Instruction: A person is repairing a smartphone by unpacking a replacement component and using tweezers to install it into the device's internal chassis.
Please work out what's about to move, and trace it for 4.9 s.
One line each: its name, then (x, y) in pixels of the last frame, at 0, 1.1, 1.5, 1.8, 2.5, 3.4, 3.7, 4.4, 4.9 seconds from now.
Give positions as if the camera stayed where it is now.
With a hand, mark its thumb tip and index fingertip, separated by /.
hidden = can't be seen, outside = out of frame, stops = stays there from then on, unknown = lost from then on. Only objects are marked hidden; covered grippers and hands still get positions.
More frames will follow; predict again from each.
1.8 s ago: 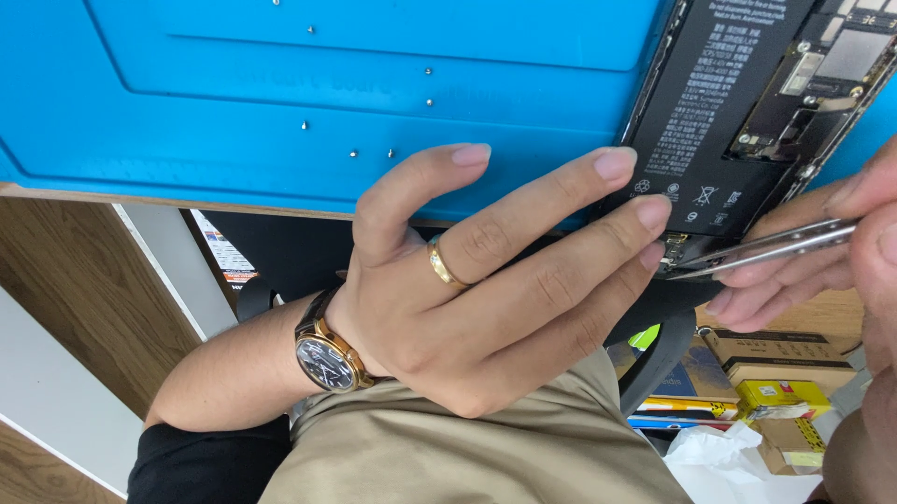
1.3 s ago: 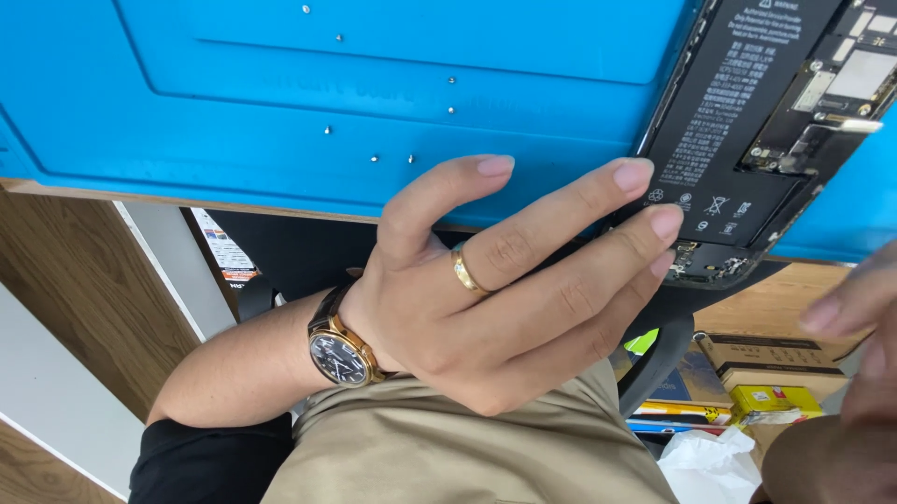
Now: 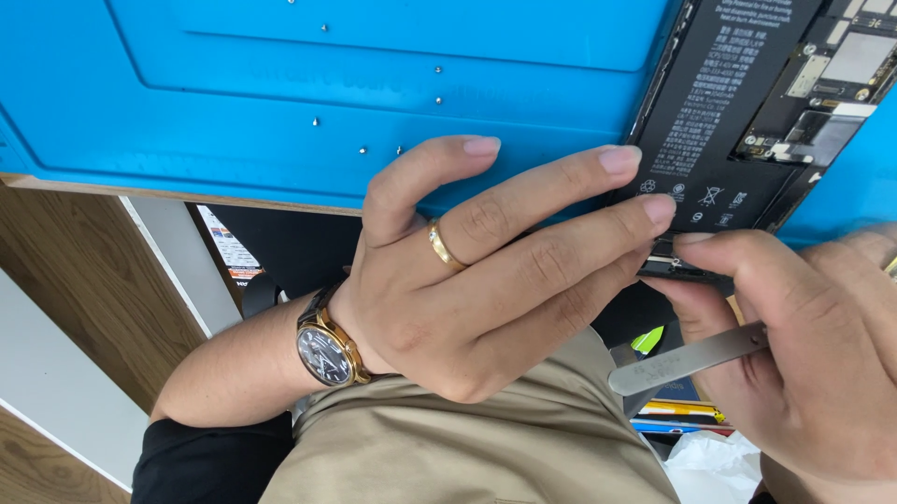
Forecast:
metal tweezers: (690, 360) (637, 378) (657, 397) (722, 380) (712, 386) (665, 377) (778, 425) (783, 383) (805, 336)
left hand: (635, 242)/(641, 246) (656, 238)/(661, 257) (663, 265)/(676, 271) (714, 271)/(726, 263) (703, 257)/(713, 242) (713, 241)/(724, 221) (735, 310)/(712, 244) (735, 354)/(663, 282) (745, 283)/(667, 245)
right hand: (670, 277)/(706, 231) (700, 308)/(675, 253) (676, 314)/(674, 266) (714, 324)/(746, 236) (712, 316)/(757, 244) (709, 321)/(690, 264) (737, 348)/(740, 253) (723, 384)/(757, 192) (641, 360)/(646, 146)

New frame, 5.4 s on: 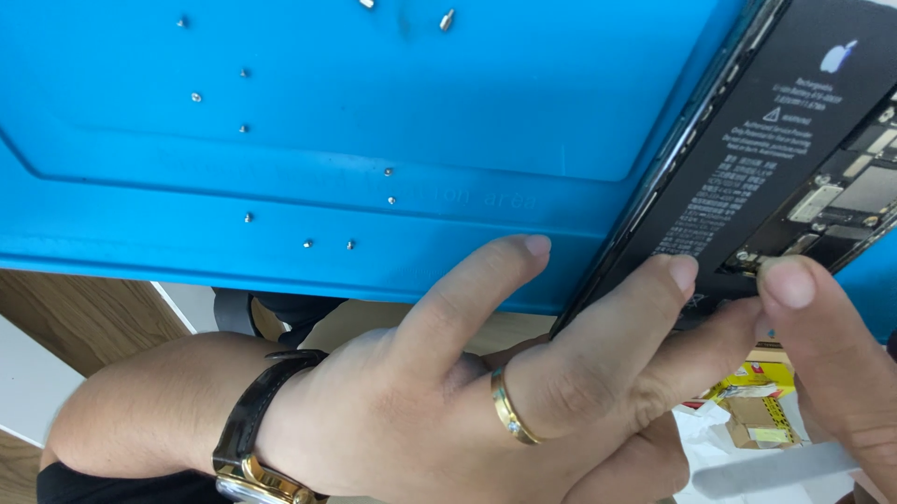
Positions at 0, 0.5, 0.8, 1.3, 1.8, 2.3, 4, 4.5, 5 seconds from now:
metal tweezers: (774, 469) (786, 462) (792, 459) (794, 472) (760, 471) outside hidden hidden hidden
left hand: (706, 456)/(621, 389) (701, 498)/(619, 430) (704, 496)/(613, 449) (685, 503)/(605, 454) (694, 482)/(616, 446) outside/(626, 474) outside outside/(541, 494) outside

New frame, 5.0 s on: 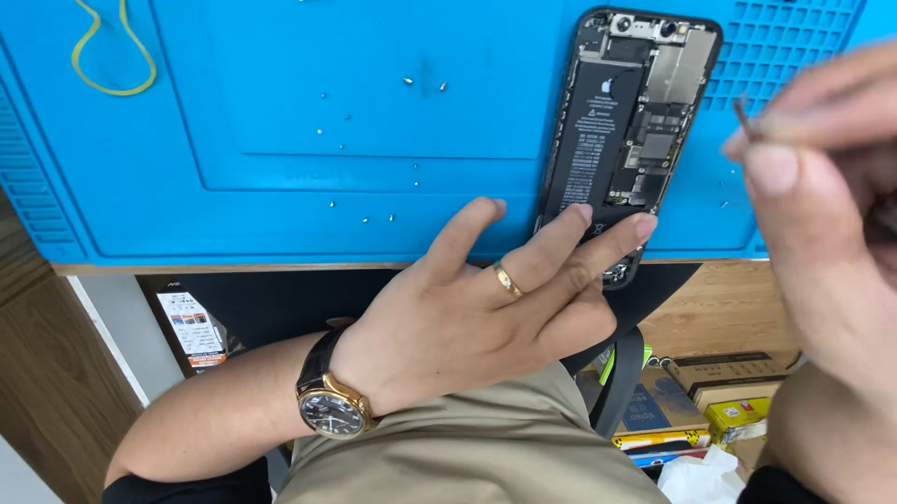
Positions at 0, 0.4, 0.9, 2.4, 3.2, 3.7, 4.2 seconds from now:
metal tweezers: hidden (804, 285) (799, 271) (737, 349) (736, 326) (742, 310) (728, 278)
small phone component: (746, 120) (677, 231) (687, 237) (691, 235) hidden hidden hidden
left hand: (612, 307)/(564, 298) (637, 304)/(617, 270) (649, 312)/(597, 293) (660, 292)/(613, 282) (660, 293)/(622, 278) (655, 296)/(615, 269) (636, 291)/(590, 268)
right hand: (766, 130)/(762, 126) (676, 245)/(734, 254) (678, 246)/(727, 244) (681, 267)/(690, 248) (691, 236)/(695, 245) (681, 234)/(682, 245) (676, 236)/(685, 249)

